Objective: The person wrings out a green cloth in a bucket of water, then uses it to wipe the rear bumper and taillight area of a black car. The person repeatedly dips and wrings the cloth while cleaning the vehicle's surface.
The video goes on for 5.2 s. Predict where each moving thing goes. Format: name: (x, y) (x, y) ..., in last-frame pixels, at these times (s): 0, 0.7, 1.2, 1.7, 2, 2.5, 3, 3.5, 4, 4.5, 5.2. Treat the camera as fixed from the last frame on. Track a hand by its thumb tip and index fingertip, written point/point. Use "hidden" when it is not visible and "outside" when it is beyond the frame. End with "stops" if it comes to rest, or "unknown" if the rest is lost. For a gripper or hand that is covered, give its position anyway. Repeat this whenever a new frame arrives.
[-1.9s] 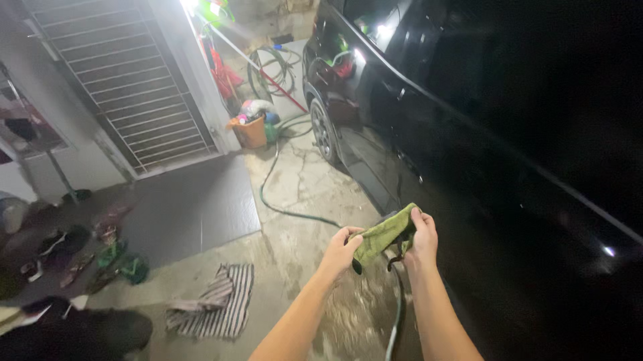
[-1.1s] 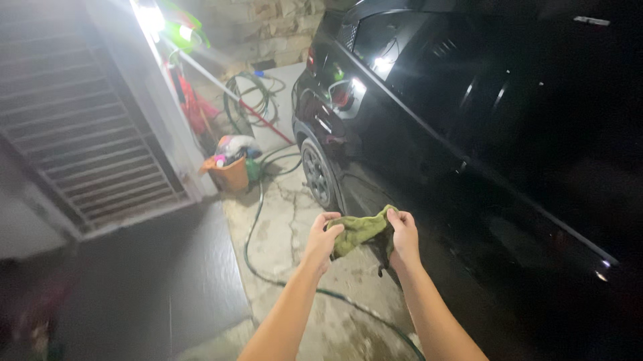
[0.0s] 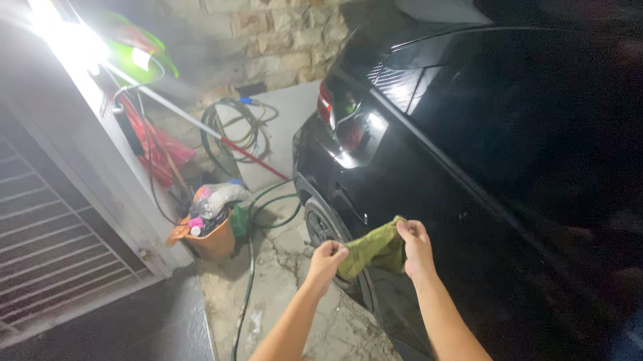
green cloth: (374, 248) (288, 153) (283, 115) (285, 86) (290, 78) (291, 75) (310, 66) (337, 56) (365, 55) (393, 54) (426, 50)
left hand: (347, 250)/(345, 250) (271, 144)/(275, 150) (273, 111)/(276, 114) (282, 88)/(283, 85) (286, 81)/(288, 78) (284, 72)/(288, 69) (302, 65)/(306, 63) (330, 55)/(334, 53) (360, 50)/(364, 49) (387, 49)/(391, 49) (418, 46)/(421, 47)
right hand: (400, 224)/(405, 227) (306, 142)/(309, 142) (295, 108)/(298, 107) (289, 83)/(292, 83) (293, 77)/(296, 77) (298, 75)/(301, 75) (318, 63)/(320, 64) (344, 54)/(346, 54) (370, 58)/(374, 55) (399, 58)/(402, 56) (435, 51)/(437, 51)

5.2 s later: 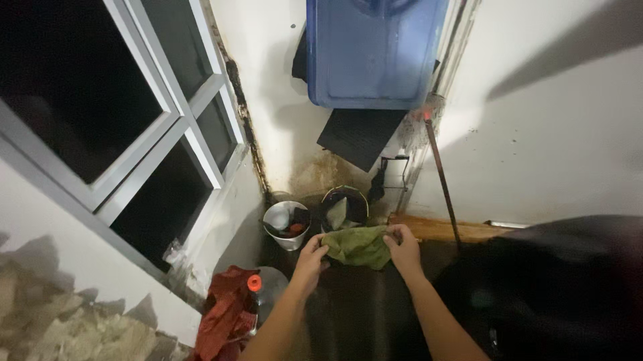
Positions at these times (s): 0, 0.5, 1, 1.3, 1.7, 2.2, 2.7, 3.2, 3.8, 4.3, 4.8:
green cloth: (358, 247) (351, 207) (347, 196) (350, 200) (347, 207) (347, 212) stops
left hand: (326, 245)/(331, 238) (326, 200)/(326, 199) (334, 185)/(333, 189) (342, 193)/(342, 196) (345, 204)/(343, 205) (345, 212)/(343, 209) (344, 208)/(343, 210) (344, 206)/(345, 211) (347, 213)/(343, 206) (348, 209)/(345, 207) (347, 208)/(345, 210)
right hand: (385, 236)/(390, 232) (375, 203)/(374, 200) (363, 195)/(364, 194) (358, 198)/(357, 196) (351, 208)/(349, 202) (348, 212)/(350, 209) (342, 214)/(344, 205) (354, 206)/(356, 208) (346, 217)/(347, 208) (354, 202)/(357, 202) (350, 217)/(350, 206)

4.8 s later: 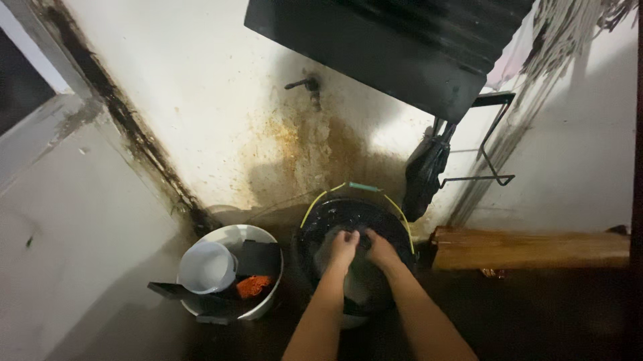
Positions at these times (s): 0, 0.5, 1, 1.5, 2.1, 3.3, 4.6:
green cloth: (362, 244) (374, 244) (358, 252) (370, 256) (354, 241) (357, 251) (363, 256)
left hand: (358, 232)/(354, 236) (355, 235)/(350, 232) (355, 230)/(348, 232) (362, 240)/(354, 235) (361, 242)/(350, 237) (353, 244)/(345, 237) (356, 237)/(352, 239)
right hand: (366, 252)/(364, 228) (387, 207)/(389, 204) (355, 255)/(354, 237) (379, 210)/(381, 212) (360, 244)/(363, 234) (353, 249)/(360, 235) (367, 225)/(373, 231)

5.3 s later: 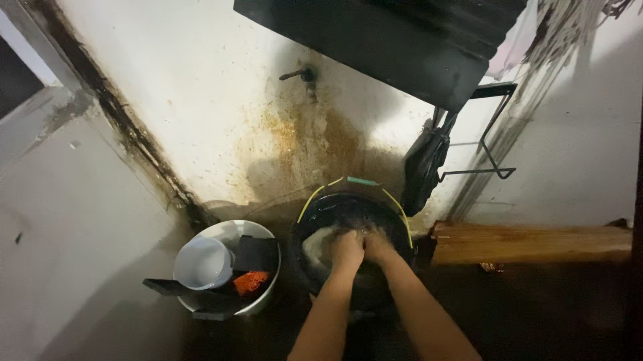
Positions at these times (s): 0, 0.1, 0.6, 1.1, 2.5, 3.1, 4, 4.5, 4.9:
green cloth: (364, 238) (361, 234) (389, 213) (429, 217) (287, 247) (328, 259) (398, 280) (438, 303) (468, 319)
black bucket with yellow handle: (351, 249) (351, 249) (351, 249) (351, 249) (355, 247) (380, 247) (422, 255) (442, 264) (449, 273)
tall white bucket: hidden hidden hidden hidden (341, 308) (344, 305) (377, 308) (383, 302) (388, 298)
pale grey cloth: (320, 251) (320, 251) (320, 251) (320, 251) (320, 251) (357, 252) hidden hidden hidden
left hand: (359, 240)/(356, 239) (365, 234)/(356, 222) (369, 196)/(377, 212) (433, 200)/(432, 210) (288, 229)/(282, 226) (330, 236)/(328, 239) (405, 252)/(397, 252) (442, 276)/(430, 278) (476, 291)/(464, 299)
right hand: (356, 253)/(355, 227) (355, 254)/(356, 224) (390, 223)/(388, 206) (441, 193)/(433, 203) (336, 275)/(334, 238) (334, 288)/(332, 261) (402, 273)/(407, 269) (440, 296)/(440, 285) (465, 302)/(460, 290)

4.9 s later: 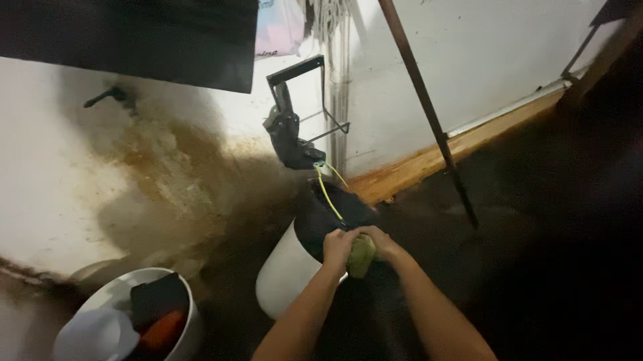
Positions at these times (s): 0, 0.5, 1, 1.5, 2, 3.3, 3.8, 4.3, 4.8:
green cloth: (361, 255) (370, 247) (374, 261) (361, 258) (349, 252) (310, 265) hidden hidden hidden
black bucket with yellow handle: (340, 227) (390, 244) (391, 249) (395, 241) (386, 207) (400, 208) (371, 205) (336, 219) (299, 216)
tall white bucket: (293, 271) (325, 251) (331, 245) (306, 257) (306, 257) (299, 251) (297, 250) (264, 273) (263, 296)
left hand: (358, 230)/(353, 241) (369, 222)/(369, 221) (375, 241)/(371, 232) (362, 237)/(359, 226) (348, 229)/(342, 217) (339, 261)/(340, 254) (282, 265)/(294, 249) (245, 287)/(251, 277) (237, 264)/(238, 255)
right hand: (360, 243)/(354, 236) (404, 238)/(408, 229) (397, 221)/(407, 225) (382, 225)/(393, 223) (430, 187)/(431, 201) (385, 224)/(393, 217) (367, 225)/(377, 222) (320, 251)/(323, 233) (288, 273)/(286, 257)

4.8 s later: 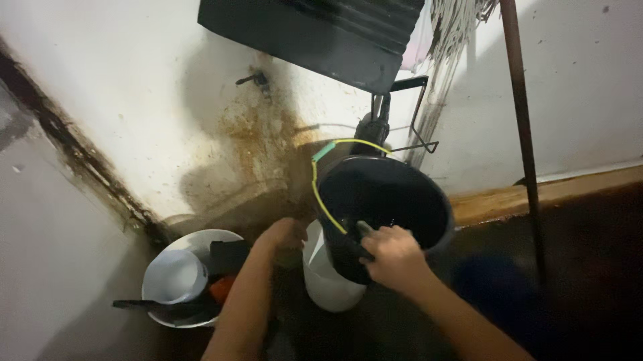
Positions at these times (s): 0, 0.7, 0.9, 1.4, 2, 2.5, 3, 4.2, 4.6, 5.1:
green cloth: hidden (274, 235) (298, 249) (344, 245) (429, 229) (448, 233) (438, 242) (376, 212) (347, 212) (286, 223)
black bucket with yellow handle: (380, 216) (334, 216) (326, 206) (360, 226) stops
pale grey cloth: (366, 230) (333, 235) (326, 237) (367, 217) (436, 201) (453, 212) (445, 219) (380, 177) (352, 173) (291, 174)
dark blue cloth: (497, 296) (497, 296) (497, 296) (497, 296) (497, 296) (518, 289) (508, 290) (476, 121) (415, 100) (319, 163)
left hand: (302, 248)/(304, 240) (297, 217)/(290, 208) (318, 237)/(317, 218) (355, 218)/(352, 211) (438, 206)/(425, 195) (456, 218)/(445, 205) (448, 225)/(439, 213) (388, 181)/(367, 171) (352, 174)/(332, 171) (275, 177)/(263, 179)
right hand: (364, 262)/(365, 248) (320, 270)/(324, 258) (335, 254)/(319, 240) (370, 219)/(357, 209) (465, 208)/(462, 203) (461, 273)/(462, 269) (461, 291)/(460, 289) (470, 141)/(474, 124) (406, 142)/(412, 126) (325, 174)/(318, 160)

